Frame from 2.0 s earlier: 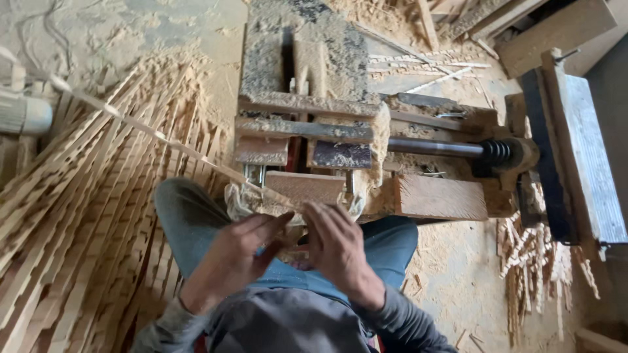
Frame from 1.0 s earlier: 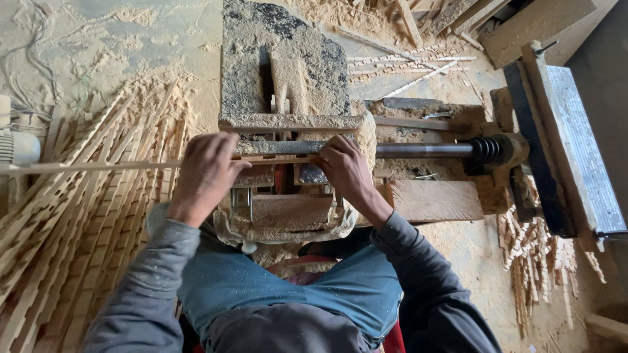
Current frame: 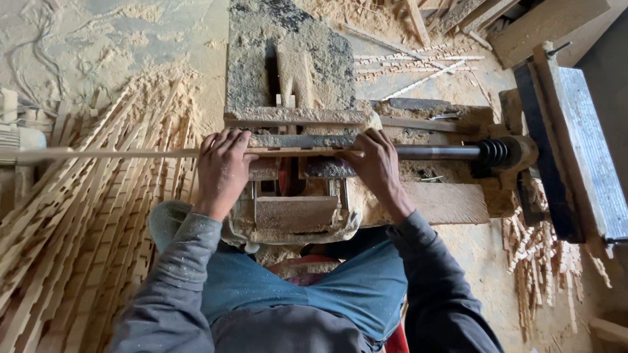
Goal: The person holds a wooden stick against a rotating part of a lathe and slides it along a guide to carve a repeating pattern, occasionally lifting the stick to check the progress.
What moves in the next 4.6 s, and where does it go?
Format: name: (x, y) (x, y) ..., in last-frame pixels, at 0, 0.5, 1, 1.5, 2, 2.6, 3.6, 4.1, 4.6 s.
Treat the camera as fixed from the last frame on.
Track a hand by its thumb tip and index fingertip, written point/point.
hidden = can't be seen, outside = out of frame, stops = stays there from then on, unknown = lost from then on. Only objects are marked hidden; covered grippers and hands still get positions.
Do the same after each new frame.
shorter notched wooden stick: (191, 153) (189, 160) (211, 122) (221, 168) (243, 142) (270, 142) (352, 133) (373, 145) (369, 173)
sliding wooden carriage with guide fence: (296, 149) (294, 157) (300, 120) (299, 166) (293, 143) (297, 142) (296, 129) (295, 142) (293, 157)
left hand: (256, 156)/(248, 135) (260, 168)/(246, 141) (249, 128)/(248, 108) (258, 175)/(246, 150) (243, 144)/(245, 133) (247, 145)/(249, 127) (249, 132)/(248, 117) (250, 147)/(245, 130) (223, 140)/(172, 113)
right hand: (337, 154)/(354, 153) (331, 168)/(358, 159) (349, 126)/(371, 122) (351, 173)/(387, 156) (338, 148)/(371, 119) (340, 154)/(365, 118) (362, 138)/(398, 114) (394, 149)/(428, 125) (415, 196)/(426, 203)

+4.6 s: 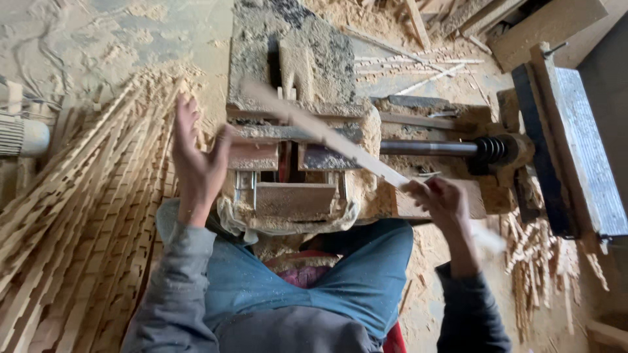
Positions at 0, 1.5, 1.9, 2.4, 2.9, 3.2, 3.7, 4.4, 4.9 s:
shorter notched wooden stick: (368, 162) (177, 116) (182, 149) (186, 125) (219, 120) (247, 144) (269, 142) (309, 143) (332, 144)
sliding wooden carriage with guide fence: (294, 141) (289, 115) (293, 146) (291, 124) (292, 119) (293, 139) stops
left hand: (228, 122)/(179, 95) (251, 119)/(246, 103) (254, 157)/(243, 131) (251, 129)/(243, 109) (251, 124)/(245, 106) (255, 145)/(243, 123) (250, 144)/(241, 125) (253, 147)/(243, 124) (258, 146)/(244, 128)
right hand: (412, 184)/(423, 191) (322, 119)/(328, 116) (321, 155)/(346, 146) (333, 131)/(361, 120) (351, 128)/(378, 105) (372, 146)/(408, 125) (388, 147)/(430, 128) (362, 150)/(400, 121) (386, 153)/(419, 127)

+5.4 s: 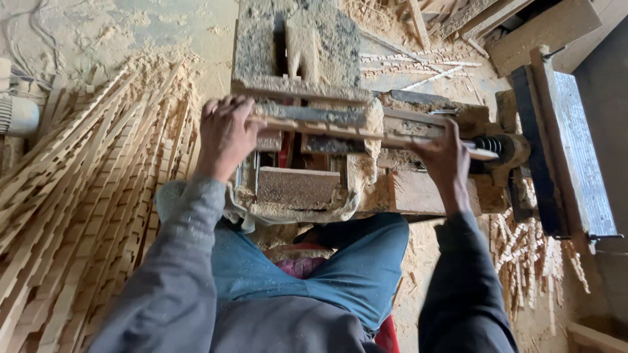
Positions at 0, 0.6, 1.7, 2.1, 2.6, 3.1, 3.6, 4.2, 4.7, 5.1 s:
shorter notched wooden stick: (358, 135) (382, 140) (444, 41) hidden hidden hidden hidden hidden hidden hidden
longer notched wooden stick: hidden hidden hidden hidden hidden hidden hidden (10, 180) (101, 128) (123, 132)
left hand: (257, 120)/(253, 104) (258, 118)/(256, 104) (150, 244)/(127, 235) (150, 283)/(149, 301) (131, 298)/(123, 293) (140, 298)/(122, 294) (126, 289)/(105, 288) outside (57, 109)/(53, 111) (114, 120)/(102, 126)
right hand: (401, 146)/(441, 120) (425, 152)/(445, 150) (470, 100)/(472, 93) (407, 188)/(411, 179) (398, 197)/(402, 194) (388, 204)/(390, 201) (383, 205)/(389, 200) (222, 290)/(220, 249) (320, 163)/(319, 161) (309, 142)/(310, 135)

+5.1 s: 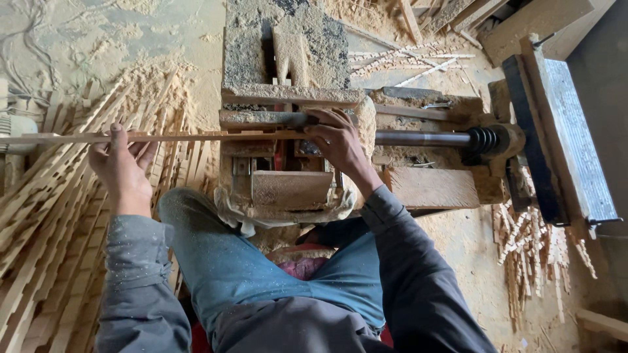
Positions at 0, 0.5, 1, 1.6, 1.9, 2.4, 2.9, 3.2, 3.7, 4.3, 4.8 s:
longer notched wooden stick: (123, 137) (126, 128) (125, 123) (114, 137) (136, 120) (125, 142) (155, 117) (160, 133) (178, 123) (195, 126) (204, 108)
sliding wooden carriage with guide fence: (287, 128) (290, 126) (290, 121) (289, 139) (292, 120) (292, 141) (293, 116) (294, 137) (292, 124) (292, 125) (293, 110)
left hand: (114, 126)/(102, 134) (230, 127)/(220, 111) (244, 124)/(247, 110) (253, 147)/(248, 120) (253, 122)/(247, 106) (254, 150)/(246, 125) (254, 121)/(248, 103) (261, 146)/(247, 121) (253, 129)/(247, 109) (254, 130)/(248, 112) (254, 112)/(248, 94)
right hand: (306, 139)/(306, 132) (310, 129)/(309, 131) (303, 122)/(304, 124) (325, 145)/(332, 138) (331, 128)/(337, 119) (314, 147)/(337, 141) (339, 123)/(358, 120) (351, 147)/(369, 145) (368, 135)/(388, 134) (351, 144)/(369, 106) (362, 121)/(396, 98)

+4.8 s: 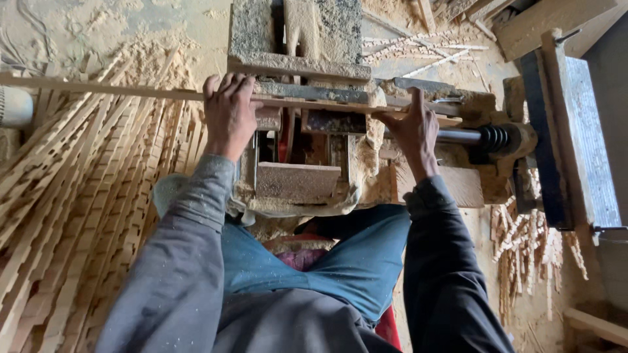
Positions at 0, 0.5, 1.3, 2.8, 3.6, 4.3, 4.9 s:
longer notched wooden stick: (206, 96) (234, 103) (248, 117) (336, 131) (354, 132) (397, 133) (423, 136)
sliding wooden carriage with guide fence: (299, 101) (301, 106) (300, 117) (300, 125) (300, 122) stops
left hand: (258, 102)/(253, 83) (260, 109)/(254, 89) (261, 122)/(251, 102) (261, 128)/(252, 108) (262, 127)/(252, 105) (260, 127)/(252, 103) (263, 122)/(254, 104)
right hand: (371, 116)/(408, 93) (402, 122)/(438, 102) (379, 133)/(405, 98) (425, 140)/(461, 110) (363, 138)/(378, 137) (405, 138)/(431, 117) (437, 141)/(468, 124)

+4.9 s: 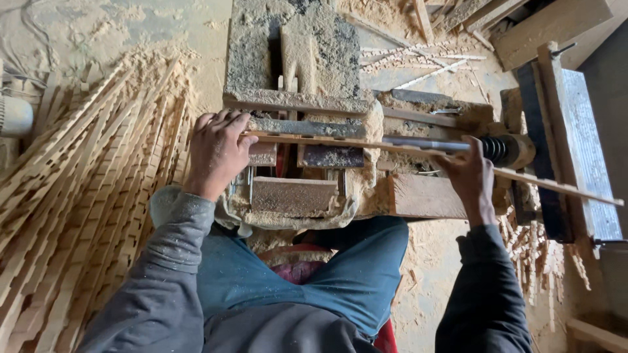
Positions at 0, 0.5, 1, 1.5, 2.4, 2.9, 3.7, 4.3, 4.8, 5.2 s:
longer notched wooden stick: (417, 152) (437, 156) (455, 167) (363, 75) (122, 125) (332, 63) (433, 160) (437, 137) (439, 165) (361, 94)
sliding wooden carriage with guide fence: (296, 136) (293, 135) (293, 140) (293, 140) (293, 140) (293, 140) (296, 141) (294, 115) (291, 144) (291, 144)
left hand: (256, 137)/(247, 118) (254, 136)/(247, 117) (296, 152)/(279, 115) (310, 144)/(316, 136) (224, 134)/(225, 133) (282, 131)/(282, 112) (265, 137)/(241, 123) (276, 108)/(248, 95) (319, 183)/(322, 150) (323, 150)/(330, 120)
right hand: (432, 156)/(462, 139) (435, 157)/(463, 134) (454, 173)/(473, 158) (482, 151)/(489, 140) (304, 166)/(304, 163) (336, 181)/(353, 152) (376, 154)/(387, 156) (379, 128)/(392, 130) (378, 172)/(387, 164) (407, 138)/(452, 94)

